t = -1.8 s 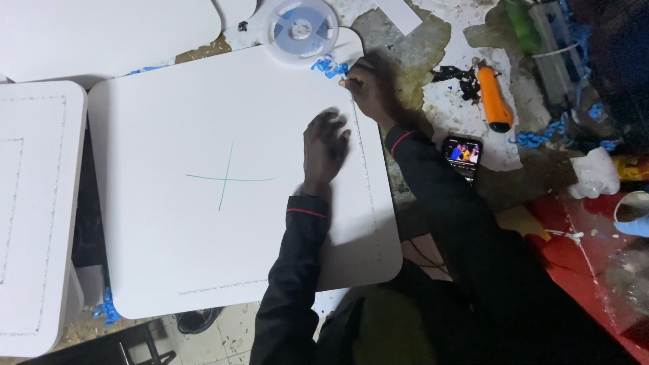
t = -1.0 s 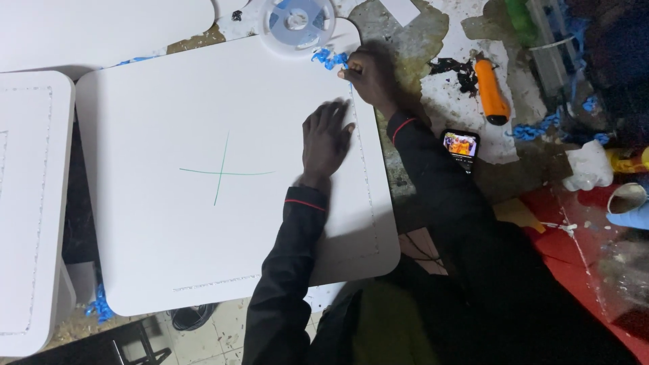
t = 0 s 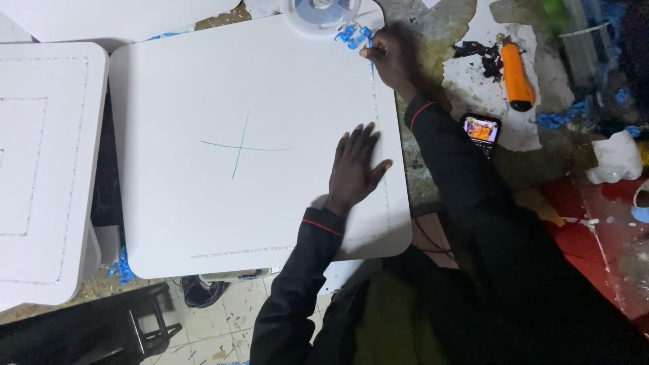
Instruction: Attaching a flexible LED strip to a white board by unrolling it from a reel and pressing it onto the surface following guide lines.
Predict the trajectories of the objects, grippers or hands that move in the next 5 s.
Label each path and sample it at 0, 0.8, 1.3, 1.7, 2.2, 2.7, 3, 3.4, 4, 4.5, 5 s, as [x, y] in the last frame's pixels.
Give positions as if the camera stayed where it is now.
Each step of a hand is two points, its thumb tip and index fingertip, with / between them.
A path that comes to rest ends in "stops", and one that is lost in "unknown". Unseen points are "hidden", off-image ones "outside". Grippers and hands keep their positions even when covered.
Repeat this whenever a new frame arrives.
LED strip with blue peel-off backing: [366, 51] [363, 56] [362, 57] [362, 57] [363, 56] [369, 47] [377, 35] [361, 14] [360, 41] [355, 30] [354, 33]
left hand: [391, 162]/[378, 133] [385, 179]/[383, 159] [385, 180]/[384, 158] [385, 179]/[384, 157] [377, 119]/[374, 93] [387, 179]/[388, 153] [386, 153]/[384, 133] [376, 68]/[372, 61] [368, 34]/[359, 32] [363, 14]/[354, 19] [357, 16]/[352, 17]
right hand: [360, 50]/[380, 52] [358, 53]/[377, 57] [354, 53]/[376, 58] [356, 54]/[373, 57] [356, 52]/[375, 56] [361, 41]/[386, 52] [370, 29]/[382, 40] outside [348, 127]/[351, 107] [334, 125]/[351, 95] [331, 106]/[349, 75]

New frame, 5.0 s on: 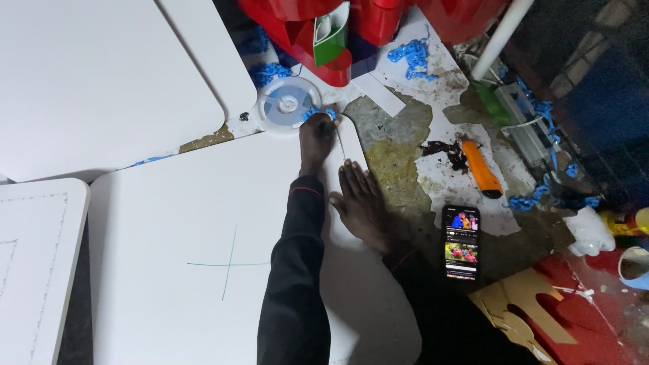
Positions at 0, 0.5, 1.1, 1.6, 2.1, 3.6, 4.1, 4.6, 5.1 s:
white plastic LED strip reel: [288, 104] [288, 104] [288, 104] [288, 104] [292, 110] [252, 187] stops
LED strip with blue peel-off backing: [338, 132] [333, 125] [336, 115] [339, 137] [336, 139] [317, 155] [297, 162] [294, 155] [294, 157]
white rounded board with green cross: [237, 264] [237, 264] [246, 262] [241, 286] stops
left hand: [337, 117]/[332, 118] [338, 115]/[330, 119] [339, 123]/[339, 113] [348, 141]/[340, 140] [283, 122]/[288, 127] [339, 154]/[341, 153] [201, 189]/[167, 181] [340, 154]/[341, 149] [341, 154]/[338, 148]
right hand: [326, 198]/[339, 169] [322, 179]/[330, 150] [332, 180]/[334, 156] [327, 215]/[342, 183] [329, 214]/[342, 186] [341, 207]/[346, 191] [339, 207]/[345, 190] [349, 188]/[350, 171] [345, 161]/[347, 156]

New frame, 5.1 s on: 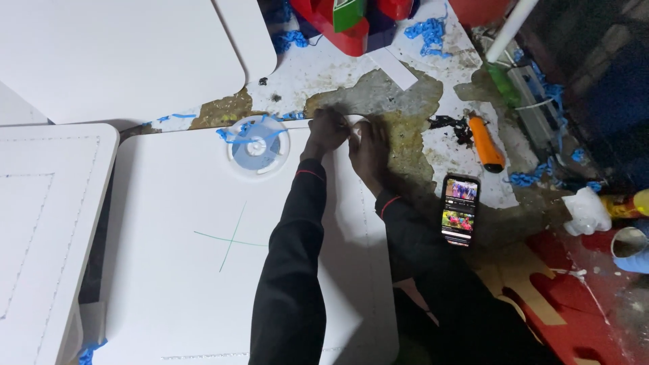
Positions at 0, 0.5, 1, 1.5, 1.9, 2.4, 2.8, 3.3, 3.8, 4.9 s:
left hand: [350, 132]/[348, 126] [349, 126]/[347, 125] [354, 125]/[350, 124] [357, 121]/[348, 125] [359, 120]/[349, 126] [356, 122]/[354, 116] [359, 128]/[355, 124] [360, 129]/[357, 124] [363, 133]/[357, 129] [354, 126]/[351, 126]
right hand: [353, 135]/[355, 129] [358, 150]/[351, 138] [349, 131]/[354, 133] [349, 133]/[357, 131] [359, 130]/[360, 130] [364, 133]/[361, 131] [366, 134]/[364, 133] [371, 141]/[365, 137] [372, 147]/[365, 132] [372, 147]/[363, 133]

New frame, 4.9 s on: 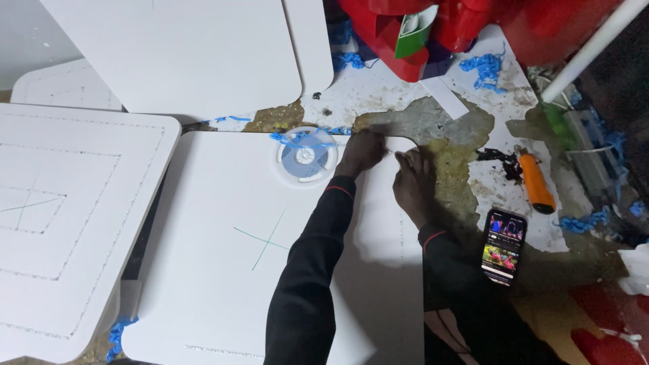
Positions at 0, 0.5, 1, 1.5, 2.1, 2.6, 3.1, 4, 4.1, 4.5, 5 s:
white plastic LED strip reel: [305, 156] [293, 164] [266, 188] [223, 244] [218, 266] [217, 262] [219, 258] [233, 241] [231, 247] [218, 260] [199, 284]
LED strip with blue peel-off backing: [343, 142] [350, 145] [332, 156] [313, 182] [305, 228] [310, 241] [302, 213] [317, 206] [315, 202] [314, 208] [315, 210]
left hand: [385, 148]/[383, 147] [340, 149]/[340, 142] [308, 195]/[290, 166] [251, 261]/[240, 238] [252, 256]/[248, 247] [242, 255]/[238, 253] [240, 257]/[236, 255] [244, 256]/[240, 251] [253, 259]/[241, 252] [259, 265]/[246, 244] [243, 272]/[235, 254]
right hand: [402, 170]/[395, 155] [403, 173]/[396, 156] [404, 168]/[397, 153] [392, 169]/[388, 150] [284, 280]/[277, 277] [350, 301]/[340, 279] [283, 263]/[277, 237] [276, 222]/[273, 207] [279, 222]/[275, 211] [278, 227]/[278, 227] [300, 208]/[291, 207]

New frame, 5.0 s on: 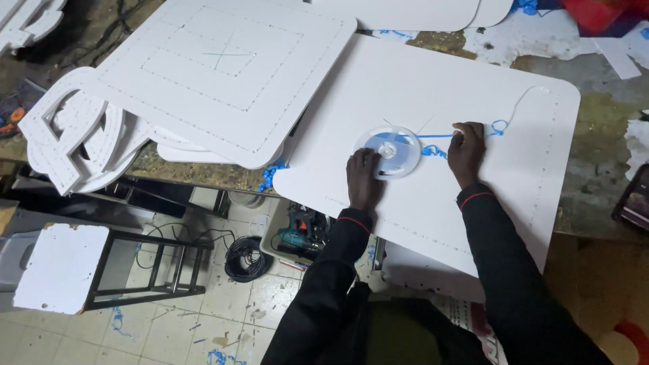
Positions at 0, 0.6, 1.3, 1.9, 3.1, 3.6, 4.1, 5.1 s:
white plastic LED strip reel: [388, 151] [385, 164] [379, 164] [380, 165] [374, 172] [323, 156] [344, 155] [315, 163]
LED strip with blue peel-off backing: [477, 134] [475, 140] [471, 141] [466, 143] [448, 132] [455, 150] [462, 155] [460, 143]
left hand: [379, 177]/[380, 157] [382, 191]/[378, 171] [380, 190]/[376, 168] [384, 188]/[376, 169] [368, 185]/[364, 175] [334, 168]/[316, 161] [348, 165]/[338, 159] [318, 171]/[310, 170]
right hand: [459, 130]/[452, 126] [419, 154]/[405, 143] [393, 150]/[386, 145] [392, 149]/[385, 148] [411, 147]/[404, 140] [462, 161]/[464, 120] [395, 178]/[396, 186] [476, 143]/[468, 140]

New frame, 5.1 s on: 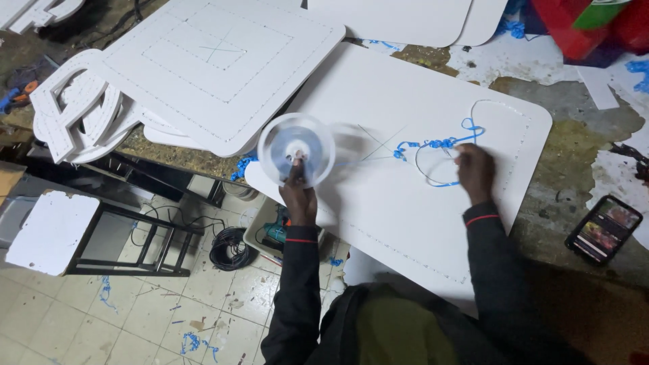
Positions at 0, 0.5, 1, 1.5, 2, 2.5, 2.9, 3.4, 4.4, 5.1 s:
white plastic LED strip reel: [297, 150] [340, 143] [287, 150] [327, 142] [307, 145] [331, 162] [289, 142] [312, 160] [315, 152] [310, 153]
LED strip with blue peel-off backing: [446, 150] [453, 157] [444, 159] [451, 165] [442, 151] [444, 153] [445, 154] [442, 155] [445, 159] [445, 159]
left hand: [298, 158]/[293, 156] [345, 152]/[341, 147] [297, 161]/[290, 151] [326, 152]/[323, 145] [309, 157]/[302, 149] [330, 165]/[328, 157] [289, 155]/[289, 145] [311, 166]/[312, 159] [316, 167]/[310, 161] [378, 217]/[382, 186]
right hand: [462, 151]/[454, 148] [364, 174]/[362, 179] [478, 154]/[482, 136] [354, 183]/[352, 187] [432, 159]/[439, 139] [378, 163]/[369, 158] [479, 178]/[496, 142] [363, 175]/[359, 168] [321, 216]/[331, 191] [428, 211]/[434, 197]

